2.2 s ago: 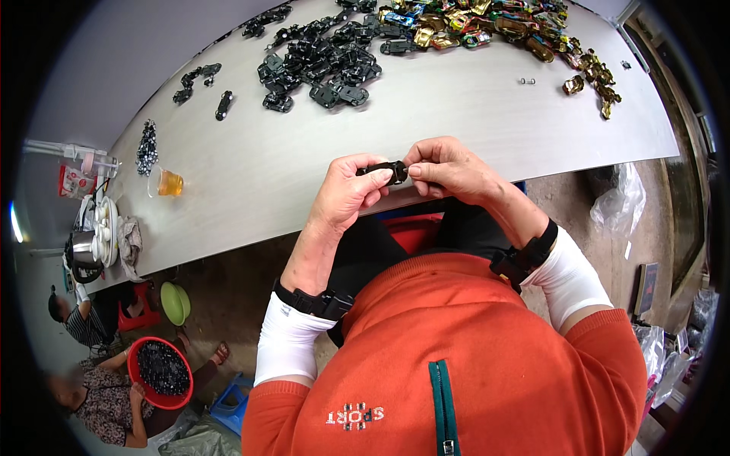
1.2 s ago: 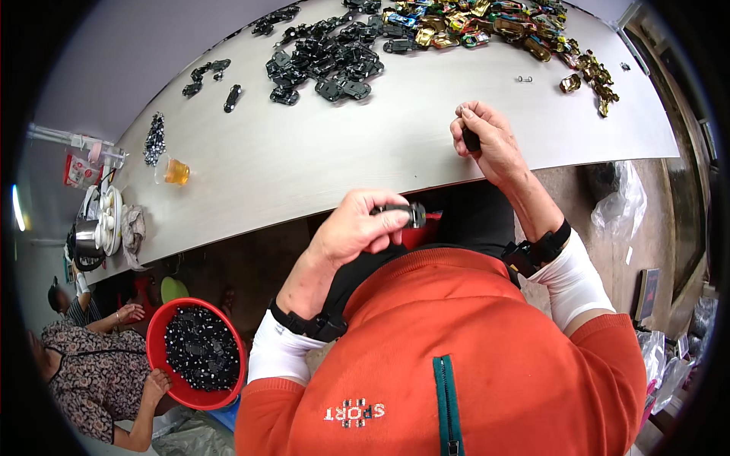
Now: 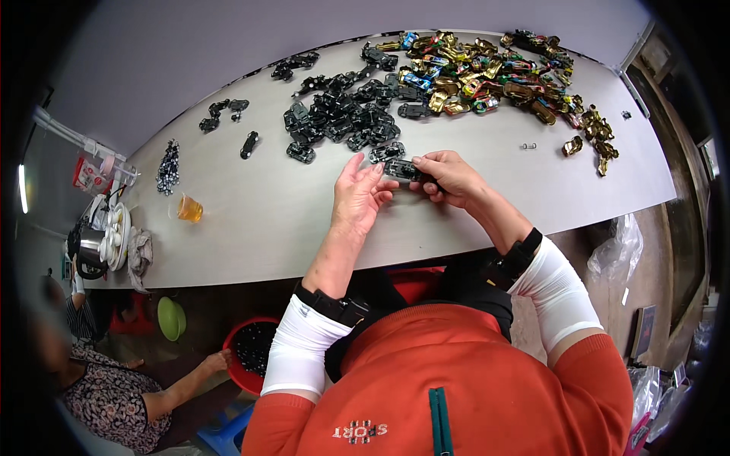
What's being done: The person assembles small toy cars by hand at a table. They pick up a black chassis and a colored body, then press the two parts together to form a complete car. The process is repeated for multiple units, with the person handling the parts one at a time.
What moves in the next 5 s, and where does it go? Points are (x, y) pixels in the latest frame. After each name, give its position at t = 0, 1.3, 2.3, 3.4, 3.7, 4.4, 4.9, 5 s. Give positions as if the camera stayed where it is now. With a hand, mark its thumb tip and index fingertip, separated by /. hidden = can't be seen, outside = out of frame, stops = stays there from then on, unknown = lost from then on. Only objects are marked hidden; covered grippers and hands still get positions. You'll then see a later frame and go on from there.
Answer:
black toy car chassis: (403, 170) (389, 200) (374, 202) (381, 210) stops
red and blue toy car body: hidden hidden (455, 158) (411, 203) (406, 206) (405, 204) (395, 208) (397, 210)
small black-handled tool: (427, 178) (432, 140) hidden (438, 201) (433, 206) (433, 208) (420, 212) (420, 214)
left hand: (378, 164)/(374, 156) (392, 211)/(395, 191) (368, 204)/(378, 185) (380, 213)/(383, 191) (381, 214)/(385, 192) (386, 216)/(389, 194) (393, 223)/(395, 200) (394, 223)/(395, 201)
right hand: (414, 158)/(412, 170) (416, 151)/(417, 142) (454, 124)/(456, 123) (411, 213)/(414, 205) (410, 218)/(414, 209) (407, 219)/(412, 209) (404, 225)/(398, 198) (406, 223)/(396, 199)

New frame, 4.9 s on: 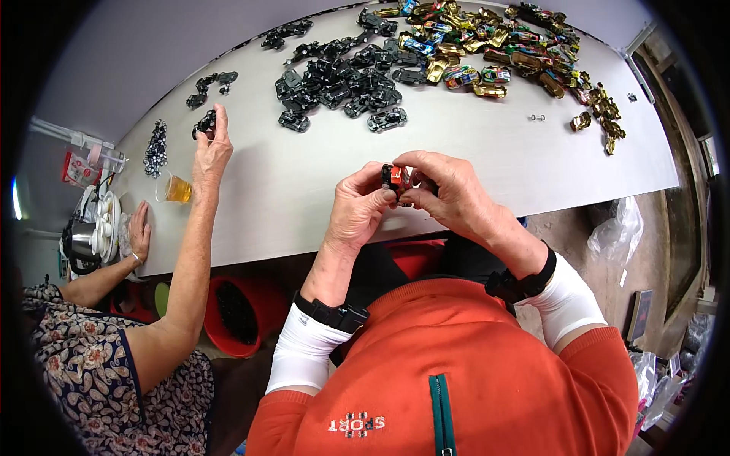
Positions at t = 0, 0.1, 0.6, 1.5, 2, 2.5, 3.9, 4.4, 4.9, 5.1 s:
black toy car chassis: (388, 178) (390, 180) (389, 178) (387, 179) (392, 184) (401, 187) (395, 194) (394, 187) (408, 185) (399, 186)
red and blue toy car body: (398, 178) (400, 180) (414, 175) (412, 175) (403, 182) (408, 183) (400, 186) (396, 180) stops
small black-handled tool: (425, 182) (426, 185) (446, 178) (446, 179) (434, 187) (433, 189) hidden (431, 197) (424, 190) (421, 187)
left hand: (396, 194)/(397, 169) (397, 194)/(398, 171) (387, 184)/(391, 160) (383, 181)/(387, 160) (399, 195)/(401, 169) (408, 198)/(410, 176) (397, 197)/(399, 166) (395, 182)/(384, 168) (402, 186)/(391, 190) (403, 186)/(398, 182)
right hand: (408, 196)/(401, 167) (410, 195)/(400, 168) (418, 191)/(411, 155) (415, 185)/(412, 157) (413, 194)/(405, 164) (417, 195)/(408, 174) (408, 199)/(399, 174) (407, 199)/(398, 176) stops

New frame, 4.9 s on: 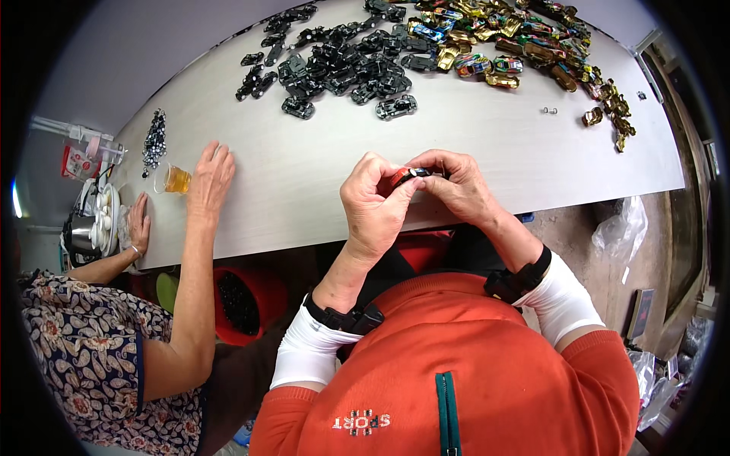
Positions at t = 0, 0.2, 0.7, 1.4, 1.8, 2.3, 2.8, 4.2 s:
black toy car chassis: (417, 174) (408, 176) (388, 167) (395, 175) (394, 172) (390, 166) (389, 178) (406, 193)
red and blue toy car body: (403, 176) (400, 171) (406, 161) (412, 166) (407, 160) (400, 163) (393, 167) hidden
left hand: (411, 176)/(401, 180) (412, 176)/(407, 172) (382, 159)/(387, 158) (392, 165)/(394, 163) (399, 163)/(395, 163) (396, 156)/(390, 163) (396, 178)/(403, 170) (408, 196)/(414, 198)
right hand: (415, 182)/(408, 171) (415, 183)/(411, 170) (430, 172)/(411, 170) (426, 179)/(423, 179) (421, 172)/(420, 173) (417, 172)/(414, 175) (436, 177)/(428, 183) (420, 188)/(419, 187)

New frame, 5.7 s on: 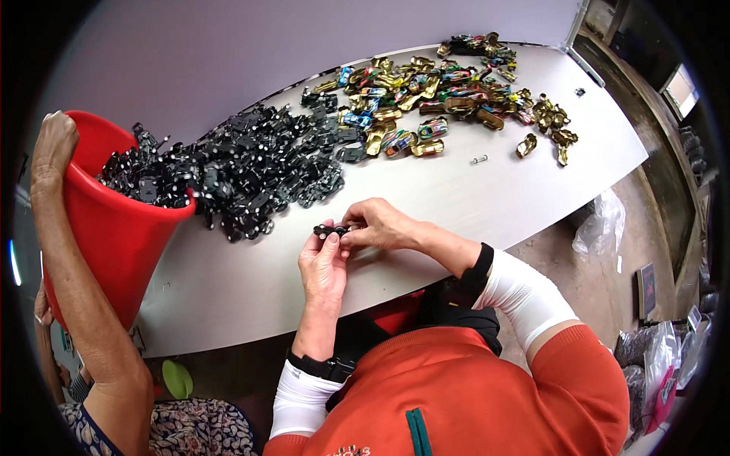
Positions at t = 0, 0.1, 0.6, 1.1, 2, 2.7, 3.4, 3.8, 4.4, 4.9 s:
black toy car chassis: (332, 231) (330, 233) (338, 245) (339, 243) (349, 249) (349, 254) (364, 279) (356, 263) (356, 254) (352, 246)
yellow and red toy car body: (427, 148) (427, 148) (418, 168) (422, 202) (372, 236) (356, 248) (368, 271) (358, 254) (357, 243) (344, 233)
small black-handled tool: (355, 225) (364, 213) hidden hidden (395, 234) (387, 251) hidden hidden (381, 254) (377, 249)
left hand: (335, 234)/(329, 222) (331, 235)/(327, 224) (339, 245)/(338, 231) (335, 246)/(336, 224) (349, 255)/(347, 235) (360, 260)/(356, 240) (366, 272)/(364, 253) (354, 259)/(352, 249) (350, 247)/(352, 245) (346, 239)/(345, 236)
right hand: (349, 240)/(349, 225) (357, 225)/(357, 210) (425, 166)/(424, 168) (423, 179)/(427, 172) (379, 244)/(372, 235) (372, 261)/(356, 236) (370, 273)/(374, 255) (381, 244)/(381, 245) (382, 258)/(374, 254) (376, 254)/(372, 252)

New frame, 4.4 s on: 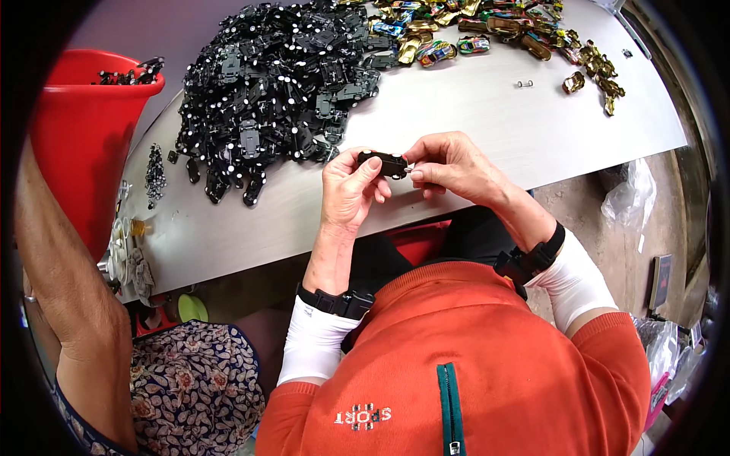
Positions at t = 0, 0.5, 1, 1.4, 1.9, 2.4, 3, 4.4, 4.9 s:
black toy car chassis: (383, 164) (379, 156) (390, 173) (396, 180) (398, 177) (394, 177) (397, 176) hidden hidden
yellow and red toy car body: (384, 154) (370, 143) (398, 163) (409, 172) (408, 168) (401, 166) (409, 167) hidden hidden
black toy car chassis: hidden hidden hidden hidden hidden hidden hidden (300, 136) (349, 143)
purple multicolored toy car body: (437, 52) (437, 52) (437, 52) (437, 52) (437, 52) (437, 52) (437, 52) (443, 47) (386, 141)
left hand: (376, 158)/(379, 157) (372, 149)/(371, 145) (393, 174)/(398, 167) (401, 182)/(404, 171) (403, 178)/(408, 169) (403, 177)/(405, 170) (404, 177)/(408, 171) (316, 135)/(298, 130) (362, 147)/(347, 136)
right hand: (413, 172)/(404, 167) (406, 169)/(401, 166) (419, 164)/(412, 167) (419, 176)/(416, 179) (419, 170)/(418, 173) (413, 172)/(412, 175) (420, 164)/(416, 171) (458, 50)/(453, 34) (406, 123)/(382, 124)

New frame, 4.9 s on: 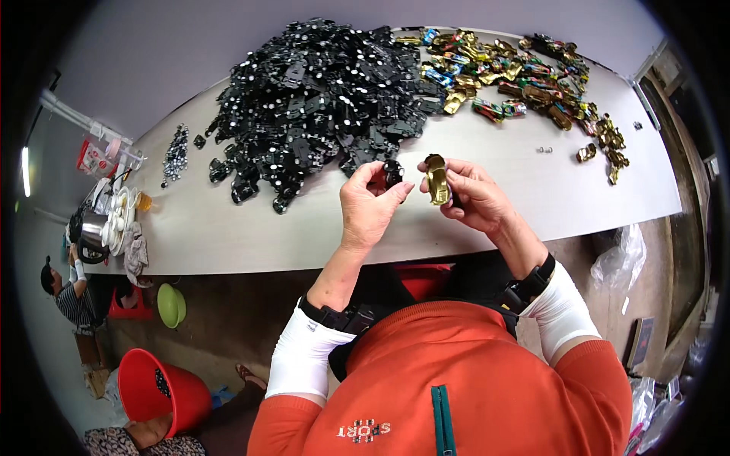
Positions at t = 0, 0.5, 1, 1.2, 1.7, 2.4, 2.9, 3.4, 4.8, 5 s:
black toy car chassis: (391, 174) (408, 193) (407, 194) (412, 201) (422, 211) (415, 197) (411, 199) (423, 205) (427, 232) (415, 210)
purple multicolored toy car body: (437, 180) (466, 180) (437, 207) (444, 209) (449, 223) (463, 211) (460, 197) (448, 198) (444, 229) (430, 203)
small black-handled tool: (455, 199) (472, 187) (460, 213) hidden hidden hidden (476, 203) (467, 208) hidden (446, 216)
left hand: (403, 181)/(390, 168) (413, 187)/(412, 179) (417, 185)/(415, 182) (417, 197)/(415, 184) (409, 217)/(417, 159) (417, 207)/(416, 183) (410, 206)/(409, 177) (422, 210)/(422, 183) (431, 218)/(431, 206) (410, 200)/(407, 198)
right hand: (449, 168)/(426, 164) (457, 190)/(465, 175) (436, 219)/(432, 206) (445, 210)/(436, 199) (444, 221)/(433, 215) (459, 202)/(441, 203) (449, 204)/(447, 184) (441, 211)/(440, 191) (436, 226)/(448, 211) (436, 223)/(436, 207)

